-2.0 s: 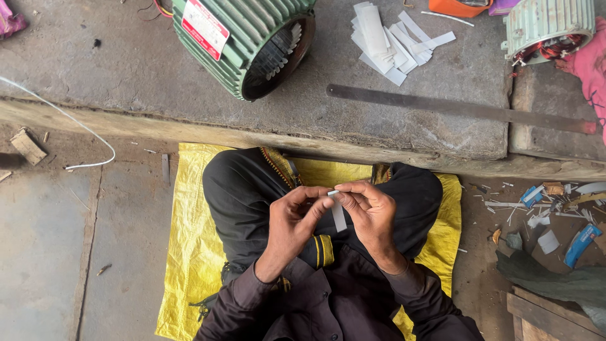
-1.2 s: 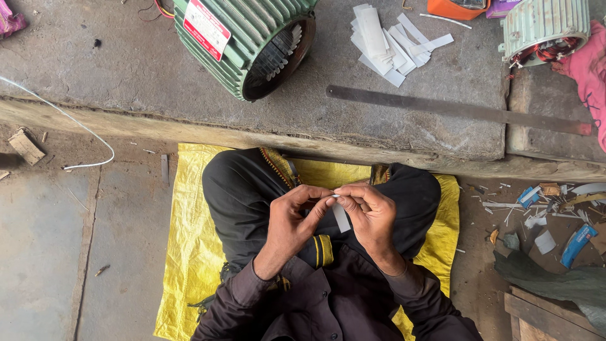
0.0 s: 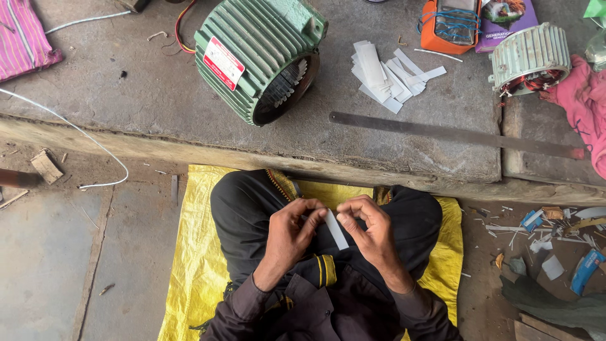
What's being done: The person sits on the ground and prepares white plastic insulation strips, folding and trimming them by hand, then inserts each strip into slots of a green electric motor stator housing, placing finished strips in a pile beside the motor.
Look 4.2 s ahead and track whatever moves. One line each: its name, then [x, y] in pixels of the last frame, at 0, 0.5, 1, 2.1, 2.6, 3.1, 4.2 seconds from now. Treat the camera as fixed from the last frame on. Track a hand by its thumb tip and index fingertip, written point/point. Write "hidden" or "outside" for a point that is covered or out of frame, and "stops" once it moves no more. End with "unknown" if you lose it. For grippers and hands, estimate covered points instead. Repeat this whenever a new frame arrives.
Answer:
white plastic insulation strip: [335, 229] [352, 200] [337, 227] [338, 226] [340, 228] [343, 229] hidden
left hand: [322, 213]/[321, 207] [314, 213]/[314, 202] [334, 212]/[334, 205] [329, 208]/[331, 199] [332, 212]/[333, 200] [336, 212]/[332, 203] [323, 146]/[322, 133]
right hand: [340, 216]/[341, 208] [367, 200]/[365, 193] [342, 205]/[341, 196] [341, 207]/[341, 195] [342, 209]/[341, 198] [342, 208]/[342, 200] [349, 133]/[351, 122]

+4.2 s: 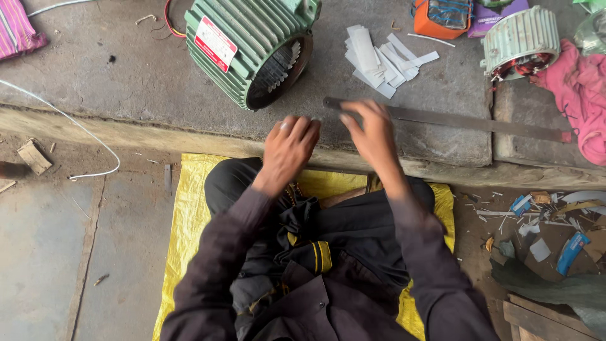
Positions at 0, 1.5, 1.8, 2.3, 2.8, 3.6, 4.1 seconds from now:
white plastic insulation strip: hidden [331, 161] [336, 161] [305, 123] [308, 128] [311, 121] [312, 122]
left hand: [317, 131]/[316, 117] [330, 162]/[327, 156] [334, 167]/[331, 161] [326, 136]/[324, 123] [337, 156]/[326, 129] [337, 150]/[329, 123] [334, 155]/[322, 123]
right hand: [343, 118]/[345, 107] [337, 161]/[338, 156] [339, 159]/[343, 156] [329, 118]/[334, 108] [332, 125]/[335, 116] [337, 117]/[337, 111] [336, 116]/[337, 110]

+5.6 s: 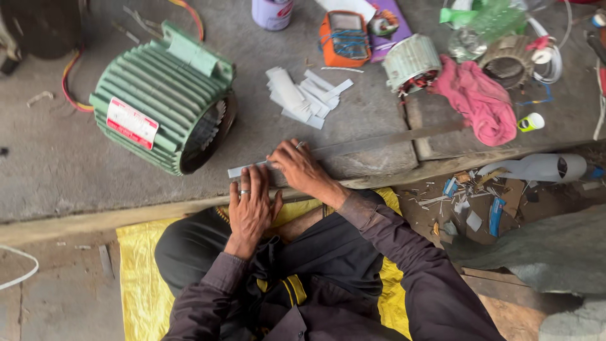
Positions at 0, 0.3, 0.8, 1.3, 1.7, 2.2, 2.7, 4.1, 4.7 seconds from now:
white plastic insulation strip: [249, 169] [249, 170] [243, 171] [254, 169] [259, 183] [279, 191] hidden hidden [239, 158]
left hand: [279, 191]/[260, 164] [281, 193]/[268, 166] [281, 195]/[264, 167] [264, 189]/[253, 174] [251, 186]/[250, 180] [275, 197]/[274, 189] [259, 192]/[255, 185] [255, 149]/[247, 137] [279, 184]/[258, 153]
right hand: [273, 164]/[272, 159] [270, 154]/[273, 146] [269, 152]/[276, 137] [260, 168]/[262, 162] [274, 193]/[275, 180] [282, 194]/[284, 187] [282, 181]/[277, 172] [269, 142]/[270, 134] [262, 148]/[257, 142]

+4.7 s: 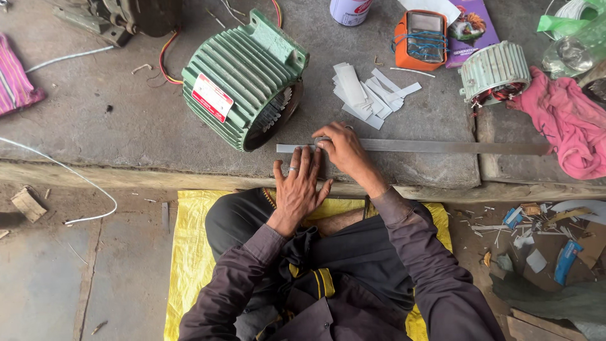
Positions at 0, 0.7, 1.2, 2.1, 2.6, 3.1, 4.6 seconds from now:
white plastic insulation strip: [297, 149] [298, 148] [298, 149] [298, 150] [298, 150] [299, 149] [302, 177]
left hand: [330, 181]/[316, 148] [329, 181]/[318, 150] [320, 182]/[311, 151] [320, 184]/[311, 152] [320, 185]/[311, 151] [320, 184]/[312, 150] [280, 179]/[281, 161]
right hand: [320, 143]/[316, 137] [321, 137]/[320, 133] [321, 138]/[320, 133] [322, 149]/[320, 141] [321, 151]/[320, 144] [320, 149]/[320, 143] [324, 186]/[323, 186]

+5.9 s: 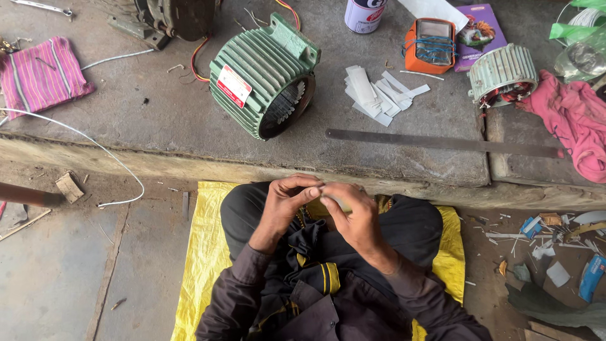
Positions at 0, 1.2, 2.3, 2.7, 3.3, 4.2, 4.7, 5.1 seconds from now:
white plastic insulation strip: [320, 189] [310, 152] [309, 115] [308, 115] [309, 114] [310, 113] [312, 116] [305, 110]
left hand: [317, 192]/[320, 184] [273, 184]/[271, 175] [277, 188]/[277, 181] stops
right hand: [323, 197]/[323, 187] [313, 156]/[314, 153] [303, 112]/[306, 112] [302, 113]/[305, 113] [303, 112]/[305, 110] [307, 118]/[312, 108] [307, 118]/[314, 106] [307, 116]/[307, 109]

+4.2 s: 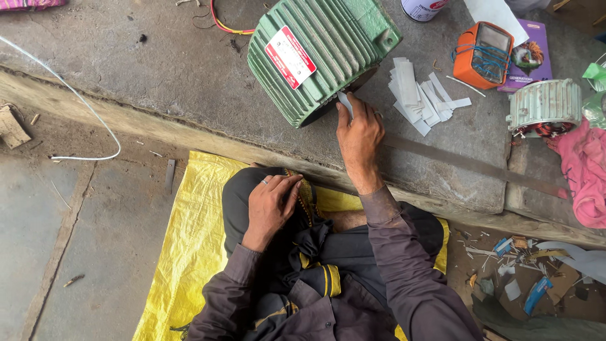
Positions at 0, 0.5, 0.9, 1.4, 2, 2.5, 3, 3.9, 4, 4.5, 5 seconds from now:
white plastic insulation strip: [346, 102] [347, 106] [339, 97] [341, 101] [336, 94] [339, 96] [339, 97] [337, 96] [337, 95] [337, 95] hidden
left hand: [299, 184]/[299, 175] [299, 184]/[300, 175] [299, 183]/[300, 174] [300, 183]/[300, 175] [300, 183]/[301, 175] [300, 183]/[300, 174] [299, 184]/[300, 175] [299, 184]/[300, 175] [299, 183]/[300, 174] [298, 184]/[299, 175] [277, 170]/[279, 164]

